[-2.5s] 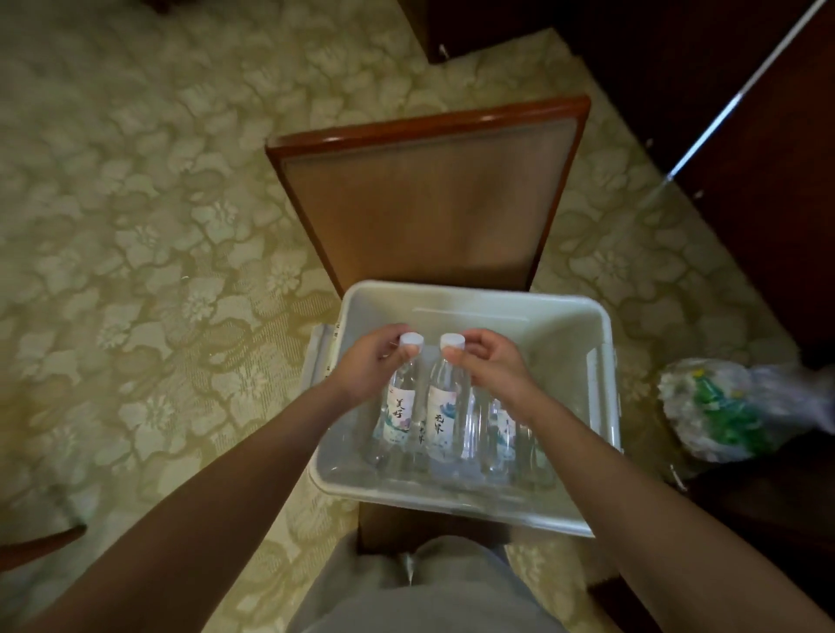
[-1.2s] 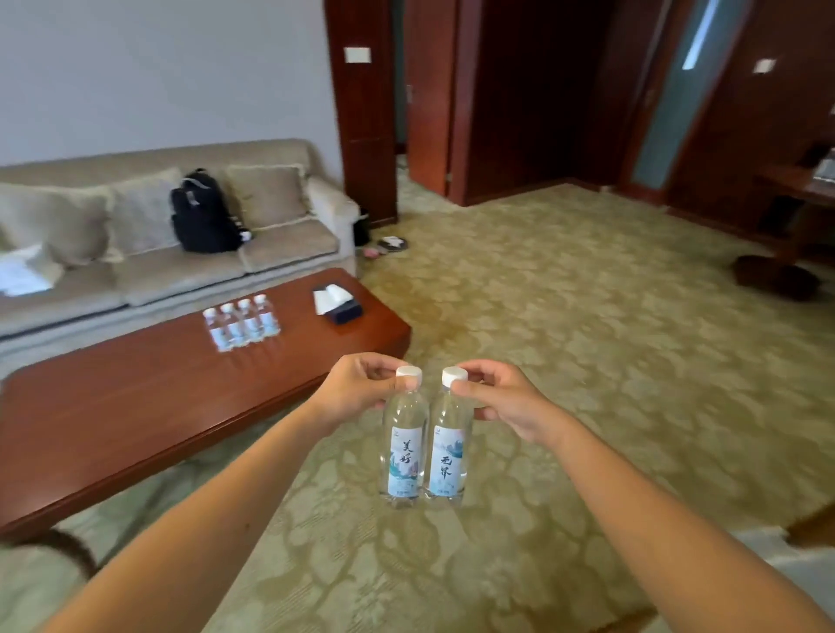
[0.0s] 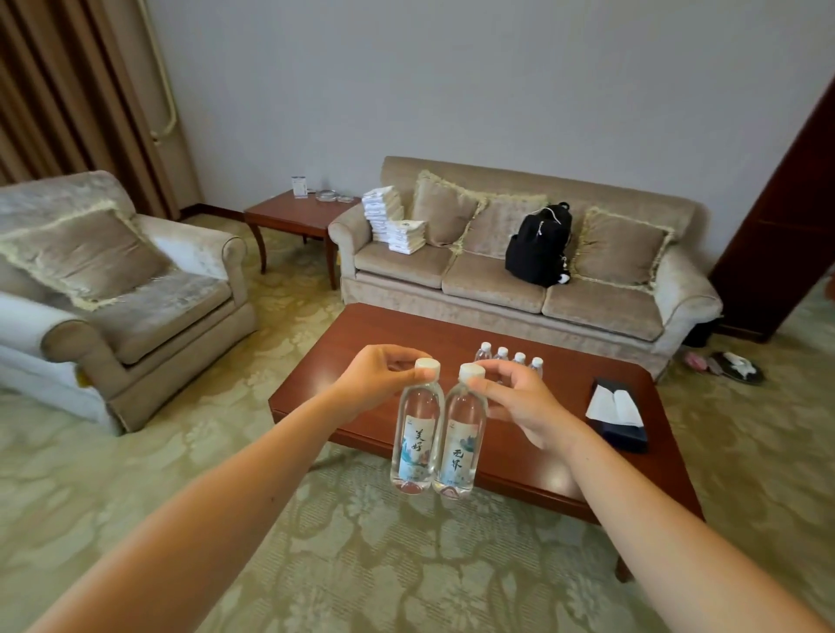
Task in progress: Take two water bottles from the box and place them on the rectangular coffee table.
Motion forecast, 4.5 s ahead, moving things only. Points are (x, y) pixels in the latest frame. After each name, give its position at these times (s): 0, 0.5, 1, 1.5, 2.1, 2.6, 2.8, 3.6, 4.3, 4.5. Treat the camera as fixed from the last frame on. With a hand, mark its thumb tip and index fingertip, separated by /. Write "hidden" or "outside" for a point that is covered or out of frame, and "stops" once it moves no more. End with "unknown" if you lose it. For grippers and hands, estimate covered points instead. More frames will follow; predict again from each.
clear water bottle with white cap: (417, 431) (396, 336) (400, 297) (420, 286) (438, 331) (434, 353) (433, 357) (441, 356) (449, 356) (449, 357)
clear water bottle with white cap: (461, 435) (428, 345) (425, 304) (440, 289) (455, 336) (450, 359) (450, 360) (457, 360) (464, 361) (464, 361)
left hand: (436, 373)/(435, 361) (409, 295)/(411, 290) (408, 266)/(413, 261) (427, 261)/(429, 257) (443, 317)/(445, 310) (439, 338)/(441, 332) (439, 341)/(441, 337) (448, 344)/(450, 336) (455, 343)/(457, 334) (455, 344)/(457, 335)
right hand: (465, 380)/(466, 367) (431, 303)/(434, 296) (428, 272)/(431, 264) (444, 268)/(443, 258) (457, 322)/(457, 314) (452, 341)/(453, 337) (451, 342)/(452, 339) (456, 346)/(457, 341) (464, 347)/(465, 342) (465, 348)/(465, 341)

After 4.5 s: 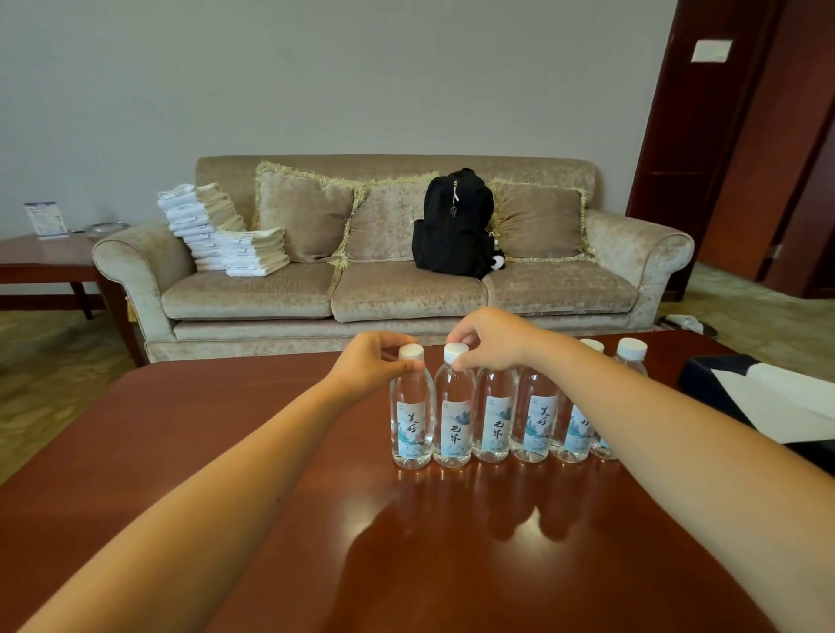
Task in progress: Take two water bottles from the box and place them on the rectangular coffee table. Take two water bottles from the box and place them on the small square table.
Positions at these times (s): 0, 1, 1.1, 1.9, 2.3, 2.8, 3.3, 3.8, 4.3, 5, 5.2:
left hand: (422, 366)/(416, 344) (438, 506)/(403, 430) (440, 534)/(406, 457) (434, 564)/(406, 508) (433, 562)/(402, 515) (447, 585)/(394, 518) unknown
right hand: (451, 369)/(443, 353) (453, 509)/(473, 433) (454, 535)/(476, 459) (453, 558)/(471, 500) (454, 561)/(473, 508) (525, 545)/(528, 487) unknown

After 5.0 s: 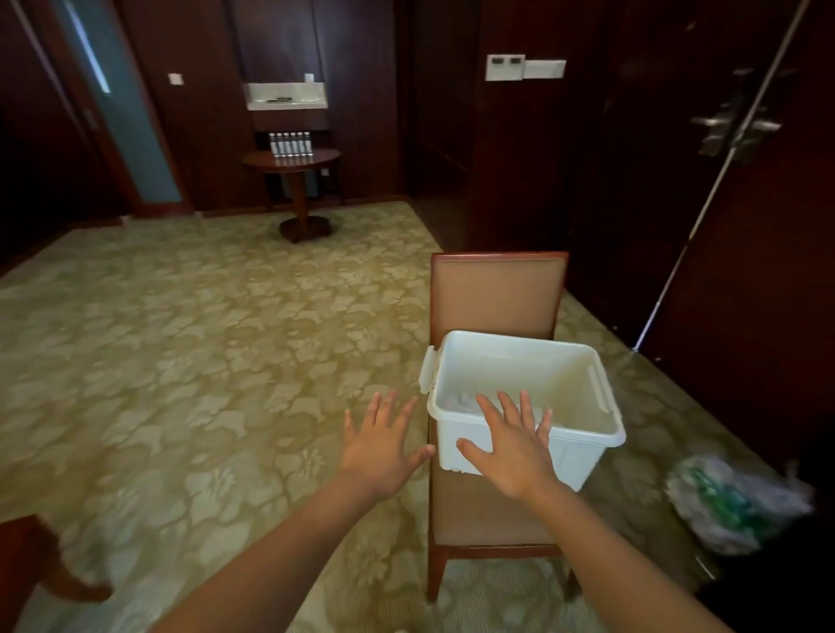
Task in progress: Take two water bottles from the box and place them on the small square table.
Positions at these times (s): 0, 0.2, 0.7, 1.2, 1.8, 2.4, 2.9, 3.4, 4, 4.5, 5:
clear water bottle with white cap: hidden hidden (502, 432) (502, 432) (502, 432) (500, 443) (502, 435) (501, 435) (501, 420) (496, 385) (474, 352)
clear water bottle with white cap: hidden hidden (520, 429) (520, 429) (520, 429) (522, 439) (525, 435) (525, 432) (522, 425) (519, 380) (496, 354)
left hand: (433, 442)/(412, 395) (462, 404)/(447, 365) (490, 374)/(482, 349) (506, 373)/(494, 361) (509, 410)/(499, 399) (506, 413)/(502, 413) (508, 415)/(506, 409) (508, 413)/(506, 414) (508, 400)/(505, 399) (495, 366)/(492, 363) (468, 328)/(463, 327)
right hand: (461, 433)/(479, 389) (489, 402)/(509, 368) (518, 376)/(535, 357) (533, 381)/(542, 371) (522, 413)/(526, 405) (516, 414)/(515, 416) (525, 419)/(518, 417) (523, 422)/(519, 415) (515, 417)/(520, 409) (511, 372)/(516, 367) (481, 339)/(483, 340)

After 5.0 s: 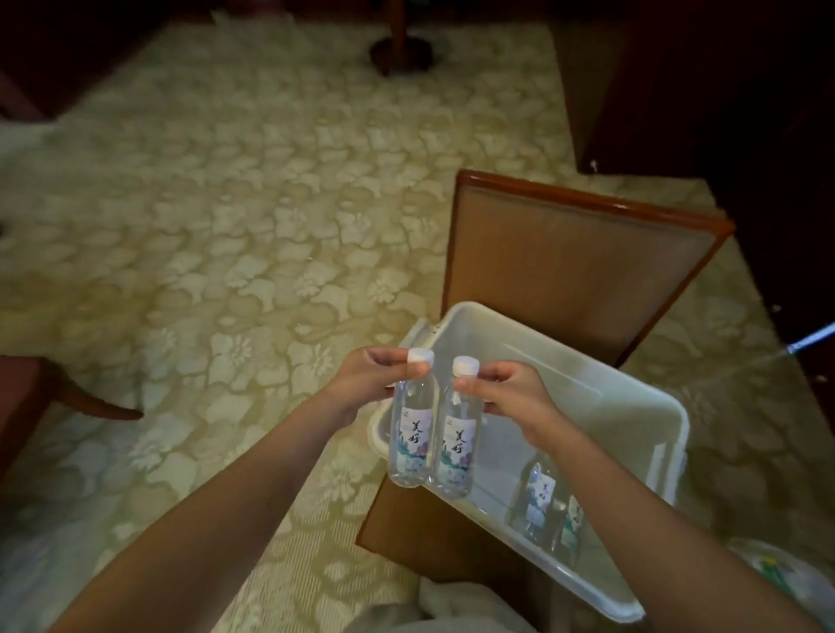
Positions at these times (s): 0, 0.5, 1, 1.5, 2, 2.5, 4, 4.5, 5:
clear water bottle with white cap: (412, 423) outside outside hidden hidden hidden hidden hidden hidden
clear water bottle with white cap: (458, 431) outside outside outside hidden hidden hidden hidden hidden
left hand: (428, 367)/(423, 360) (81, 586)/(95, 565) outside unknown
right hand: (451, 386)/(461, 380) (155, 563)/(181, 521) outside unknown

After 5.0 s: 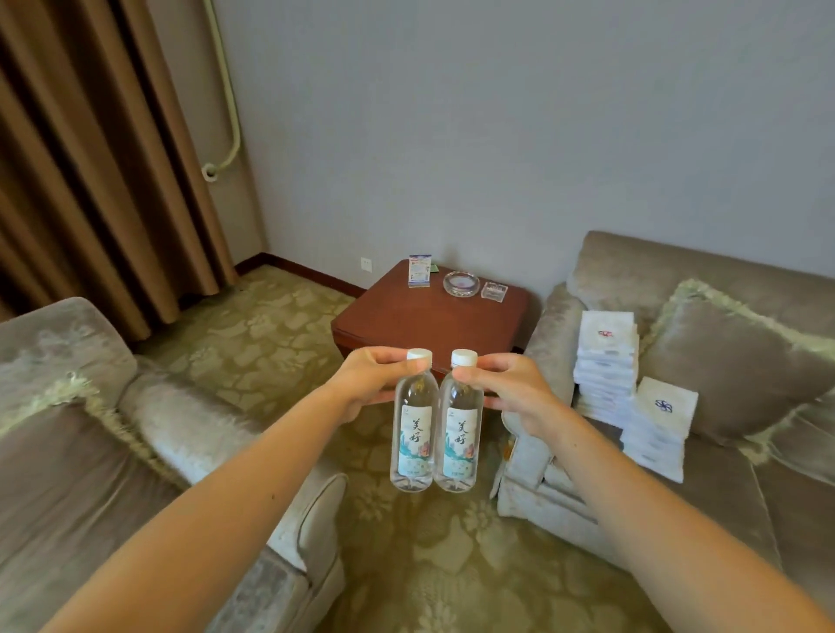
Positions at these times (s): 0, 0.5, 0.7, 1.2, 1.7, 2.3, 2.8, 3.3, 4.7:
clear water bottle with white cap: (415, 424) (433, 311) (421, 274) (398, 243) (396, 258) (397, 285) stops
clear water bottle with white cap: (459, 424) (461, 313) (446, 277) (416, 244) (409, 260) (408, 286) stops
left hand: (428, 364)/(425, 361) (443, 268)/(441, 272) (431, 239)/(429, 241) (405, 217)/(404, 218) (400, 244)/(402, 239) (398, 275)/(401, 269) (397, 277)/(399, 270) (387, 280)/(390, 264) (434, 299)/(471, 283)
right hand: (452, 374)/(459, 368) (456, 277)/(461, 277) (443, 247)/(448, 246) (415, 223)/(420, 221) (409, 250)/(414, 245) (407, 280)/(413, 274) (405, 282)/(411, 275) (399, 287)/(419, 279) (433, 316)/(484, 310)

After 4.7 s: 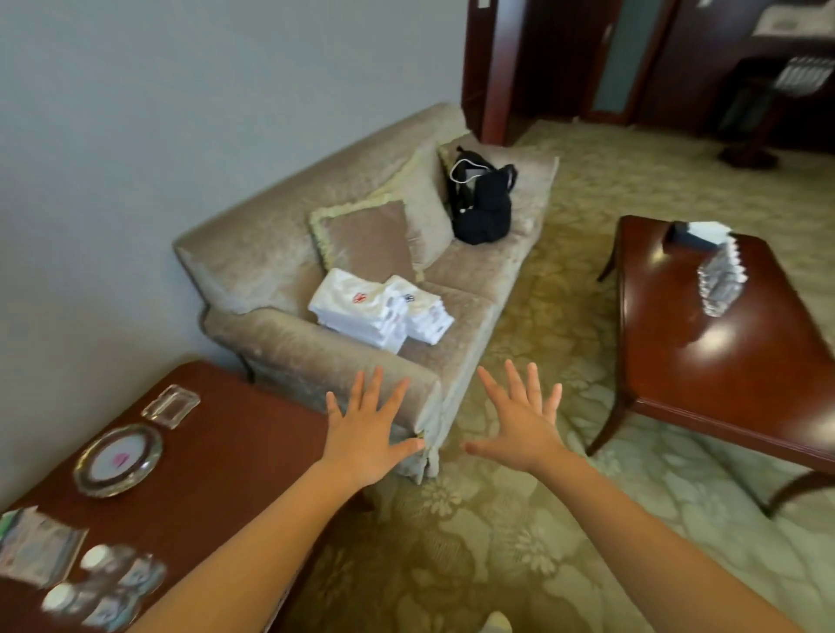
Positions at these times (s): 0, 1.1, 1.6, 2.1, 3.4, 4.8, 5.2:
left hand: (425, 438)/(406, 374) (686, 361)/(693, 316) (812, 358)/outside outside outside outside outside
right hand: (459, 443)/(480, 363) (707, 378)/(760, 340) outside outside outside outside outside

